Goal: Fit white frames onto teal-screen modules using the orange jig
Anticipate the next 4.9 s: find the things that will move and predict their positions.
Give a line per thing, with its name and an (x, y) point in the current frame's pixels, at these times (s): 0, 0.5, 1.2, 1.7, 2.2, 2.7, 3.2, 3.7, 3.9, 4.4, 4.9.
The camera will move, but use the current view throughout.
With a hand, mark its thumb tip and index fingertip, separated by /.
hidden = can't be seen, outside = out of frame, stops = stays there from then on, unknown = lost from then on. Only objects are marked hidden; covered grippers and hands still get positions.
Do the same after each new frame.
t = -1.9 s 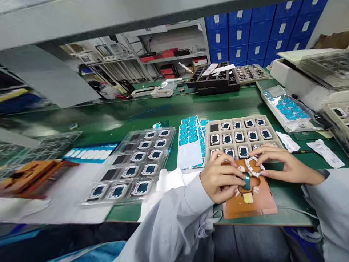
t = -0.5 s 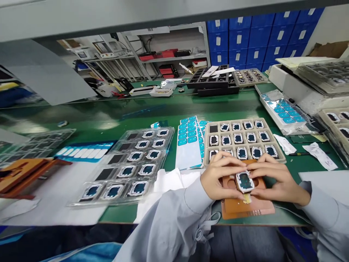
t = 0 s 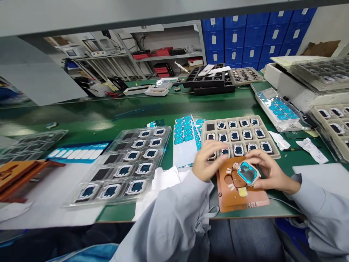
white plastic frame: (248, 173) (266, 153) (265, 153) (265, 152) (256, 135) (211, 124) stops
white plastic frame: (211, 137) (211, 137) (211, 137) (211, 137) (211, 137) (211, 137) (211, 137) (211, 137) (211, 139) (233, 136) (246, 165)
teal screen film: (248, 173) (266, 153) (266, 153) (265, 152) (257, 134) (230, 130) (210, 127) stops
teal screen film: hidden hidden hidden hidden (235, 176) (236, 174) (236, 175) (237, 179) stops
sheet of teal stickers: (184, 140) (186, 136) (190, 136) (191, 134) (188, 141) stops
left hand: (225, 154)/(227, 147) (196, 141)/(185, 136) (195, 141)/(194, 135) (198, 139)/(191, 130) (222, 179)/(237, 172) (236, 189)/(237, 171) (235, 198)/(239, 172) (241, 213)/(242, 179) (240, 213)/(244, 179) (239, 215)/(247, 178) (241, 213)/(244, 185)
right hand: (251, 189)/(246, 159) (275, 151)/(254, 151) (276, 148)/(257, 148) (274, 147)/(257, 150) (260, 135)/(252, 132) (211, 128)/(211, 122) (219, 130)/(221, 128) (219, 131)/(219, 132) (215, 143)/(211, 144) (229, 143)/(224, 133) (257, 169)/(247, 161)

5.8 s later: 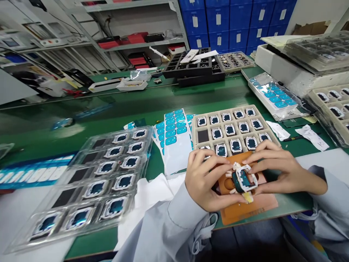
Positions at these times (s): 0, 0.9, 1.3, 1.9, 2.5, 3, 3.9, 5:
white plastic frame: (245, 178) (242, 180) (254, 176) (214, 133) (204, 135) stops
teal screen film: (240, 181) (242, 181) (254, 177) (214, 133) hidden hidden hidden hidden
teal screen film: hidden hidden hidden hidden hidden hidden (251, 176) (242, 172)
sheet of teal stickers: (177, 140) (177, 140) (177, 140) (179, 133) (176, 132) (179, 127) (176, 139) (176, 139)
left hand: (247, 196)/(234, 169) (248, 204)/(239, 169) (217, 156)/(211, 130) (187, 142)/(173, 133) (182, 142)/(174, 138) (182, 137)/(172, 131) (213, 156)/(207, 156) (208, 156)/(204, 150)
right hand: (256, 194)/(249, 176) (249, 195)/(249, 178) (265, 198)/(251, 163) (208, 143)/(205, 132) (211, 155)/(208, 153) (203, 131)/(196, 132) (256, 176)/(260, 172) (243, 175)/(245, 168)

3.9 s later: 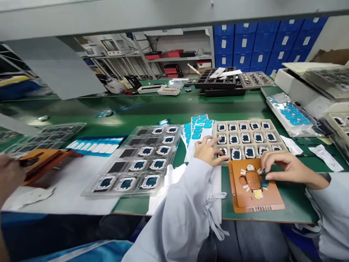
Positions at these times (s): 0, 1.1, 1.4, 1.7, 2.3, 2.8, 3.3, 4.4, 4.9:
white plastic frame: (222, 153) (222, 153) (223, 152) (226, 153) (228, 152) (241, 161) (254, 168) (263, 170) (265, 173)
teal screen film: (263, 177) (255, 172) (256, 178) (256, 182) stops
left hand: (229, 158)/(223, 157) (224, 158)/(222, 152) (227, 156)/(222, 147) (230, 157)/(226, 145) (232, 156)/(228, 144) (242, 170)/(246, 153) (256, 183)/(258, 167) (258, 191)/(262, 179) (258, 192)/(253, 181)
right hand: (268, 176)/(271, 174) (256, 175)/(259, 169) (254, 181)/(249, 176) (254, 179)/(246, 177) (251, 175)/(246, 175) (253, 174)/(252, 173) (266, 172)/(262, 166) (275, 167)/(268, 173) (272, 181)/(267, 168)

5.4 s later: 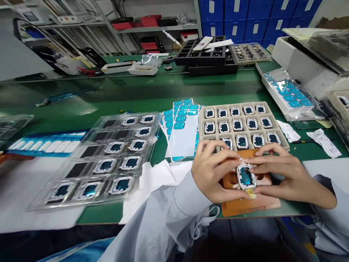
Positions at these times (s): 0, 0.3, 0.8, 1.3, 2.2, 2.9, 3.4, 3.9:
white plastic frame: (209, 113) (209, 113) (209, 113) (209, 113) (209, 113) (210, 96) (41, 132) (5, 197)
white plastic frame: (209, 127) (209, 127) (209, 127) (209, 127) (209, 127) (208, 108) (66, 156) (56, 190)
white plastic frame: (246, 177) (246, 177) (251, 175) (241, 163) (210, 145) (205, 122) (96, 178) (105, 181)
teal screen film: (246, 178) (246, 177) (249, 177) (241, 164) hidden hidden hidden hidden
beige tray of teal modules: (240, 127) (240, 127) (240, 127) (240, 127) (240, 129) (241, 115) (137, 129) (86, 159)
left hand: (255, 199)/(244, 164) (253, 196)/(244, 165) (257, 205)/(256, 163) (246, 178)/(247, 150) (213, 143)/(205, 131) (203, 112)/(199, 114) (62, 181)/(41, 172) (86, 187)/(69, 190)
right hand: (254, 183)/(251, 175) (255, 185)/(249, 172) (252, 187)/(254, 170) (258, 171)/(252, 153) (278, 134)/(281, 133) (288, 123)/(283, 122) (294, 127)/(285, 131) (283, 134)/(280, 138)

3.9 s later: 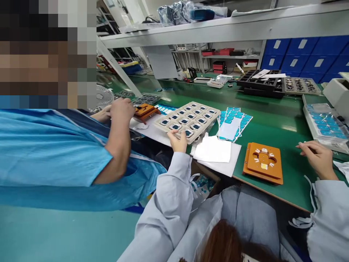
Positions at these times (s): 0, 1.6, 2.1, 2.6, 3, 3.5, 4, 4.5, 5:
beige tray of white frames: hidden outside outside outside outside (266, 119) (270, 134) (270, 130) (270, 130)
clear plastic tray lid: hidden outside outside outside outside (268, 117) (273, 131) (282, 109) (311, 103)
left hand: (184, 131)/(178, 130) (216, 165)/(221, 157) unknown
right hand: (298, 144)/(298, 149) outside unknown

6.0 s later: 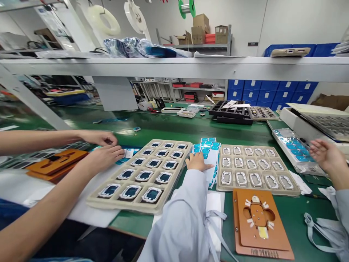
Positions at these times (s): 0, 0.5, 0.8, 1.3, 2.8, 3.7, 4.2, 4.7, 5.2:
sheet of teal stickers: (209, 158) (212, 157) (212, 155) (211, 155) (267, 161) (265, 164) (251, 159) (251, 156) (253, 163)
teal screen film: hidden hidden hidden hidden hidden hidden (261, 201) (261, 213) (259, 214)
left hand: (214, 166)/(206, 154) (211, 163)/(207, 153) (208, 162)/(208, 156) (207, 165)/(205, 152) (226, 163)/(240, 156) (228, 162)/(237, 158) (230, 164)/(236, 154) (226, 158)/(230, 148) (233, 166)/(234, 159)
right hand: (321, 135)/(318, 142) (285, 165)/(283, 169) (285, 165)/(282, 169) (286, 166)/(283, 170) (275, 178)/(262, 176) (273, 176)/(269, 161) (265, 200)/(262, 192) (260, 203)/(258, 205) (255, 205)/(257, 207)

